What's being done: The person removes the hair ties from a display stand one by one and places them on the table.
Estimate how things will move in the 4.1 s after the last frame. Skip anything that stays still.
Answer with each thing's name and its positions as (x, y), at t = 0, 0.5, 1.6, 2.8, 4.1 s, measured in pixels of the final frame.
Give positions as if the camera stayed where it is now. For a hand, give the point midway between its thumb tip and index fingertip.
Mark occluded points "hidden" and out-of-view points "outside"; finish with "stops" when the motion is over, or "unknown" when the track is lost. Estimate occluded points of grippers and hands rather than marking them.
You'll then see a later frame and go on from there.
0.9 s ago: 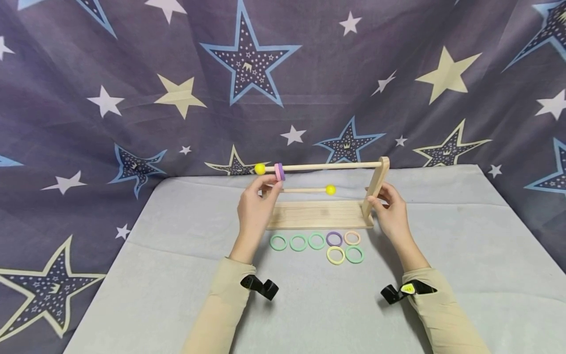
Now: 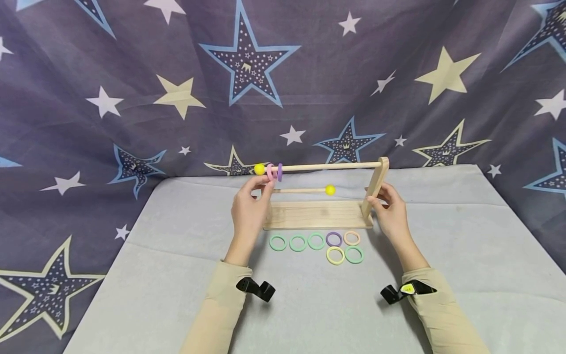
pink hair tie: (271, 172) (264, 171) (253, 169) (263, 194) (303, 228)
left hand: (267, 179) (258, 179) (249, 176) (261, 200) (294, 233)

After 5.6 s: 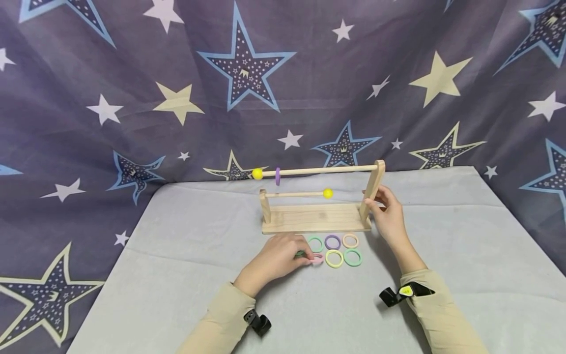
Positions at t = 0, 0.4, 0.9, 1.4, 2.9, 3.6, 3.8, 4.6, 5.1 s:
purple hair tie: (278, 176) (278, 176) (278, 176) (278, 176) (278, 176) (274, 175) (273, 175) (263, 175) (255, 174)
left hand: (306, 260) (308, 261) (308, 255) (301, 233) (267, 184) (270, 182) (268, 182) (255, 182) (248, 182)

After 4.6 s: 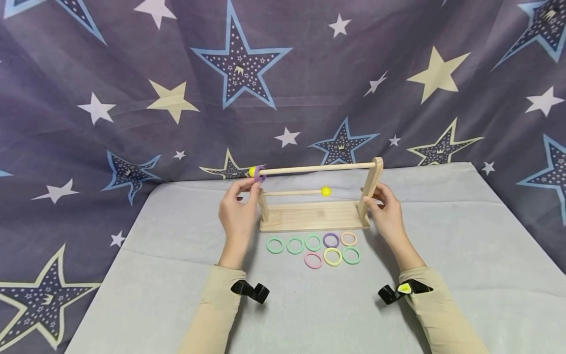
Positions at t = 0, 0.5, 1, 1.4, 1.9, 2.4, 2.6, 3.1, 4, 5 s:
purple hair tie: (260, 174) (252, 173) (247, 176) (250, 186) (258, 197) (280, 216) (283, 223) (291, 242) (293, 261) (295, 262)
left hand: (251, 181) (245, 181) (243, 184) (245, 193) (252, 205) (270, 223) (274, 230) (281, 248) (283, 265) (281, 257)

